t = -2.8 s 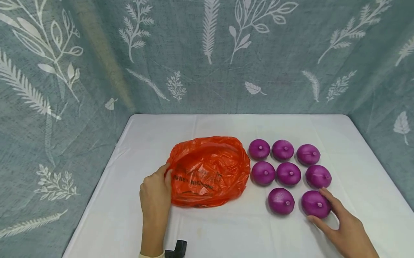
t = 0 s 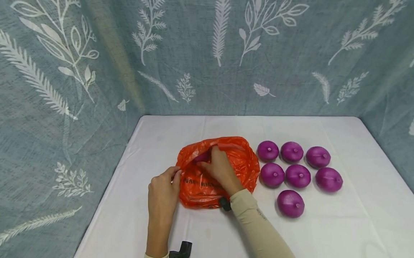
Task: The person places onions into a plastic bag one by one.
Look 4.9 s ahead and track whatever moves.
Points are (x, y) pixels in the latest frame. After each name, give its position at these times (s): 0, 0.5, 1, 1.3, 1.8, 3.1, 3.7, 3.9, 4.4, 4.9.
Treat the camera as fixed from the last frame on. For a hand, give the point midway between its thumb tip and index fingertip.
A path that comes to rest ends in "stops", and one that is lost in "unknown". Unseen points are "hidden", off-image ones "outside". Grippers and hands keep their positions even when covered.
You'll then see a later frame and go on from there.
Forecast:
purple onion: (329, 180) (329, 180) (329, 180) (329, 180) (330, 178) (286, 140) (234, 152) (228, 155) (221, 157) (220, 155)
right hand: (196, 156) (217, 151) (309, 143) (334, 164) (319, 175) (274, 141) (224, 150) (218, 153) (211, 154) (212, 153)

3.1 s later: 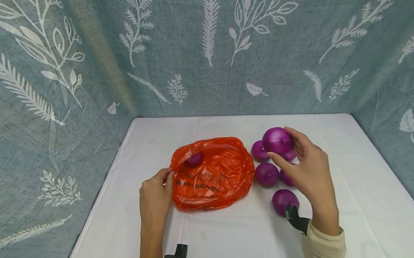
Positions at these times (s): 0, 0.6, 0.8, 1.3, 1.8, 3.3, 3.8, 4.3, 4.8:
purple onion: (278, 141) (227, 154) (221, 156) (214, 158) stops
right hand: (266, 142) (216, 152) (211, 154) (205, 156) (205, 155) (310, 126) (312, 143) (302, 152) (306, 148)

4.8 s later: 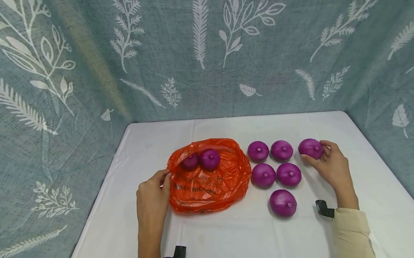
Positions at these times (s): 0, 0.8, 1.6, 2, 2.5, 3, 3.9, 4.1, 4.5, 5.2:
purple onion: (310, 149) (283, 132) (239, 148) (230, 156) stops
right hand: (301, 147) (273, 133) (230, 145) (222, 153) (219, 156) (219, 157) (233, 142) (244, 137) (275, 132) (296, 155)

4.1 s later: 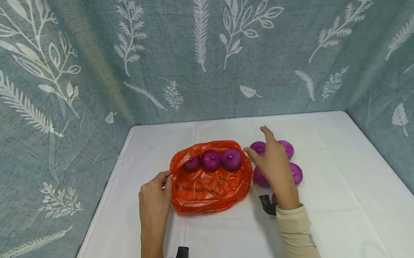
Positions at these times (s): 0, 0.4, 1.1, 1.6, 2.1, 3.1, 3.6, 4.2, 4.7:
purple onion: (296, 173) (296, 173) (296, 173) (296, 173) (290, 172) (292, 156) (268, 146) (227, 154) (202, 168)
right hand: (245, 138) (275, 132) (296, 155) (284, 169) (280, 171) (285, 155) (260, 147) (218, 153) (194, 166)

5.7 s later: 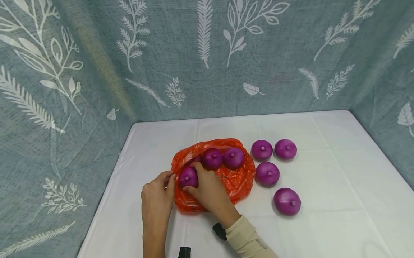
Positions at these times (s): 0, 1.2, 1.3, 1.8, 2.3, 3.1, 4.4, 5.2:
purple onion: (287, 201) (287, 201) (287, 201) (287, 201) (287, 201) (286, 200) (263, 175) (230, 163)
right hand: (181, 175) (186, 173) (189, 171) (221, 155) (263, 161) (274, 196) (254, 174) (220, 161)

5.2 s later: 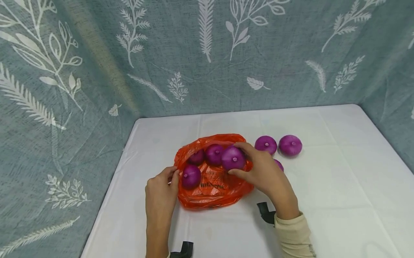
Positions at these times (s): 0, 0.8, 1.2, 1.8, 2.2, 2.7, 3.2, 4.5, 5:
purple onion: (234, 159) (213, 172) stops
right hand: (223, 158) (205, 170) (203, 173) (204, 173) (207, 170) (229, 148) (274, 130) (281, 143) (279, 144)

